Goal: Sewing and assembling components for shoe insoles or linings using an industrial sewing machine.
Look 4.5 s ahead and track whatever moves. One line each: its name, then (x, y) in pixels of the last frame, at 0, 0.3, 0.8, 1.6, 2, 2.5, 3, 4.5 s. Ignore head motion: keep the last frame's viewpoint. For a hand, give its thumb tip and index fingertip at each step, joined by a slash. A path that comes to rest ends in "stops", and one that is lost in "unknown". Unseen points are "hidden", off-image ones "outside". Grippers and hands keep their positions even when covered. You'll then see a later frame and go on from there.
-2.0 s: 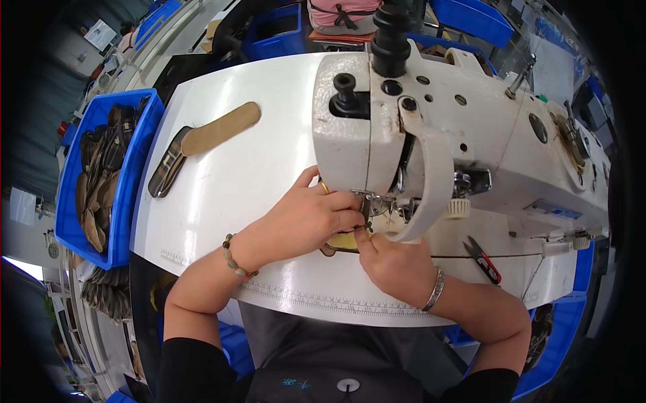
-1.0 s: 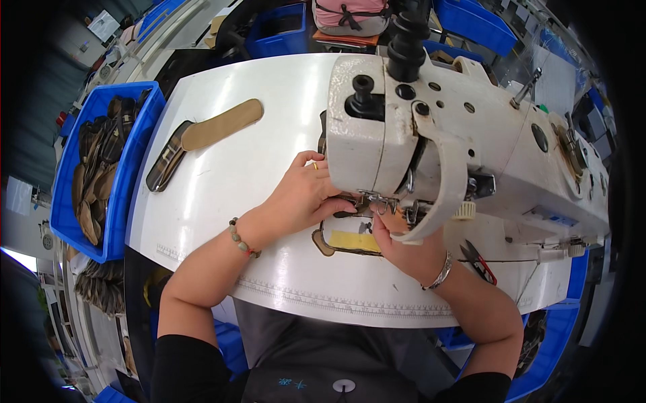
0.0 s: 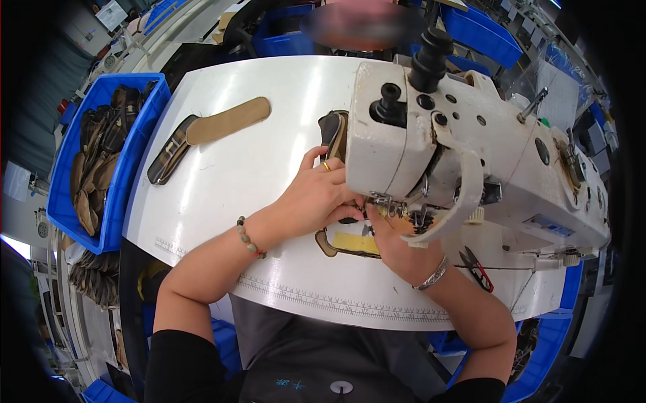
stitched plaid and tan fabric assembly: (339, 155) (339, 156) (335, 155) (324, 160) (316, 163) (313, 166) (307, 171) (302, 184)
left hand: (359, 216)/(357, 205) (358, 221)/(362, 210) (361, 216)/(363, 206) (359, 215)/(359, 208) (335, 229)/(358, 211) (336, 223)/(364, 211) (338, 225)/(360, 211) (339, 227)/(348, 214)
right hand: (380, 229)/(370, 207) (380, 232)/(370, 215) (376, 235)/(366, 219) (379, 232)/(366, 215) (373, 234)/(373, 229) (374, 236)/(376, 232) stops

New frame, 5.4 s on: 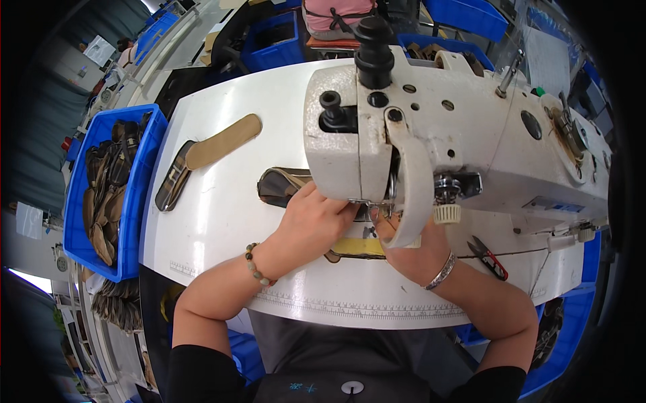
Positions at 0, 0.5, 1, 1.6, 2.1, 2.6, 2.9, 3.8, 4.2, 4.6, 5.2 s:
stitched plaid and tan fabric assembly: (297, 188) (297, 192) (348, 272) hidden hidden hidden hidden hidden hidden hidden hidden
tan oval lining panel: (224, 141) (224, 141) (224, 141) (224, 141) (237, 155) (295, 236) (293, 236) (293, 230) stops
dark plaid fabric piece: (175, 177) (175, 177) (175, 177) (175, 177) (175, 177) (176, 176) (181, 184) (329, 345) (327, 350) (333, 310) (321, 319)
left hand: (344, 219)/(349, 208) (337, 221)/(346, 209) (375, 317)/(381, 312) (274, 232)/(271, 213) (266, 175)/(257, 160) (193, 170)/(186, 160) (186, 191)/(182, 187) (288, 350)/(312, 336) (307, 299)/(314, 317) (336, 313)/(322, 292) (337, 309)/(344, 295)
right hand: (378, 224)/(386, 228) (383, 225)/(389, 231) (398, 279)/(400, 245) (564, 353)/(571, 349) (383, 280)/(401, 278) (350, 272)/(343, 239) (354, 255)/(345, 235) (341, 321)/(337, 309) (341, 344)/(358, 328) (332, 309)/(340, 297) (335, 283)/(337, 288)

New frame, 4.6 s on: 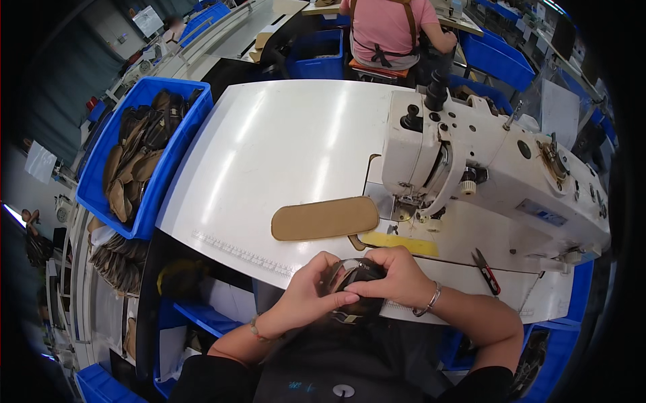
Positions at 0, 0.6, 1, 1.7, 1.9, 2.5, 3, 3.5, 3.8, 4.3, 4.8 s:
dark plaid fabric piece: (353, 290) (340, 297) (338, 295) (327, 293) (327, 272) (334, 213) (327, 215) (327, 222) (328, 220) (327, 220) (328, 226)
left hand: (354, 295)/(343, 276) (353, 294)/(360, 284) (331, 284)/(337, 283) (323, 276)/(321, 277) (325, 258)/(324, 249) (383, 211)/(379, 200) (374, 212)/(372, 209) (375, 217)/(371, 217) (376, 214)/(374, 214) (376, 213)/(373, 214) (372, 217)/(372, 213)
right hand: (350, 292)/(356, 284) (357, 268)/(357, 274) (352, 280)/(349, 283) (339, 294)/(338, 294) (355, 262)/(355, 253) (363, 271)/(360, 248) (373, 262)/(369, 246) (374, 267)/(370, 254) (377, 254)/(375, 243) (381, 252)/(378, 239) (383, 257)/(380, 243)

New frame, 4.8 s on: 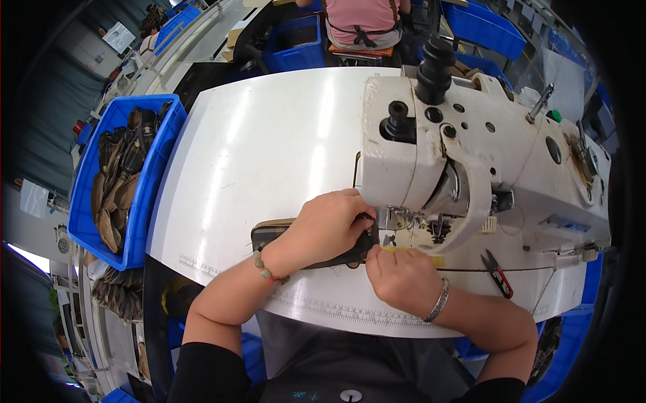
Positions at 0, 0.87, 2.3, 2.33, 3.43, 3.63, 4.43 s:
dark plaid fabric piece: (314, 244) (316, 245) (329, 214) (329, 214) (328, 208) stops
left hand: (366, 223)/(365, 218) (365, 220)/(362, 215) (379, 193)/(388, 177) (379, 191)/(388, 176) (379, 225)/(383, 212) (377, 224)/(379, 207) (378, 225)/(383, 203)
right hand: (382, 266)/(378, 252) (388, 264)/(379, 245) (404, 246)/(396, 222) (407, 242)/(397, 221) (395, 258)/(388, 234) stops

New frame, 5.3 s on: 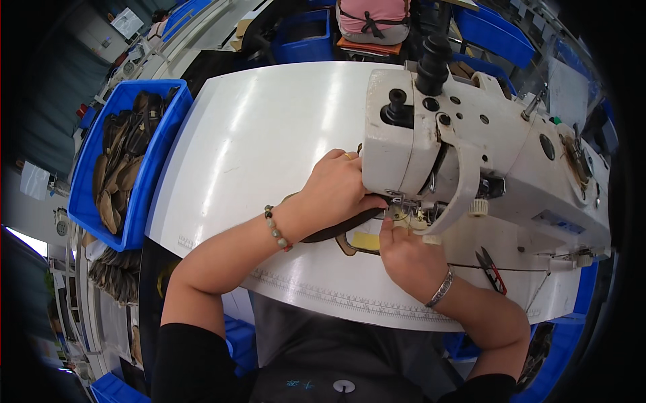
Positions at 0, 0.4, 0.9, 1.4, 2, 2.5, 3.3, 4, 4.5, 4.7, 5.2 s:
dark plaid fabric piece: (331, 219) (334, 237) (338, 242) (344, 246) (354, 251) (358, 246) (357, 233) (363, 217) (363, 209) (365, 209) (363, 201)
left hand: (382, 204)/(378, 185) (381, 205)/(377, 189) (377, 205)/(372, 190) (375, 204)/(369, 193) (354, 246)/(372, 230) (360, 239)/(377, 222) (354, 274)/(372, 252) (361, 256)/(377, 237) (361, 250)/(376, 230) (364, 252)/(381, 235) (370, 232)/(380, 219)
right hand: (392, 245)/(389, 230) (391, 249)/(383, 223) (389, 250)/(384, 225) (360, 285)/(368, 280) (368, 284)/(377, 273) (368, 273)/(386, 267) (366, 291)/(375, 284) (374, 278)/(377, 272) (379, 270)/(378, 253) (376, 277)/(377, 262) (379, 259)/(379, 243)

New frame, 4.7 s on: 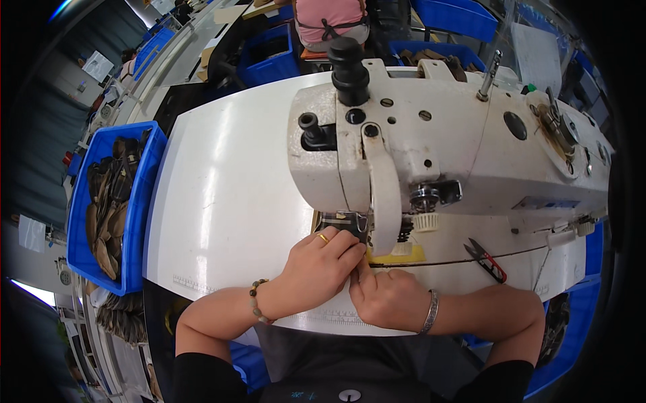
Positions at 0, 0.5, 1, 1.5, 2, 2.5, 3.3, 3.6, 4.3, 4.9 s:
dark plaid fabric piece: (343, 223) (340, 215) (348, 219) (350, 217) (352, 220) (351, 226) (349, 232) (356, 229) (348, 216) (351, 216)
left hand: (349, 265)/(363, 246) (353, 245)/(360, 229) (344, 231)/(351, 217) (339, 222)/(332, 209) (353, 232)/(333, 216) (352, 244)/(354, 223) (351, 246)/(357, 232) (349, 247)/(357, 236) (354, 228)/(357, 217) (354, 230)/(356, 216)
right hand: (366, 288)/(364, 272) (366, 270)/(364, 253) (375, 235)/(370, 226) (372, 238)/(371, 229) (371, 238)/(374, 236) (370, 239)/(372, 239) (373, 272)/(364, 248) (371, 270)/(362, 249) (375, 255)/(362, 230) (374, 254)/(362, 232)

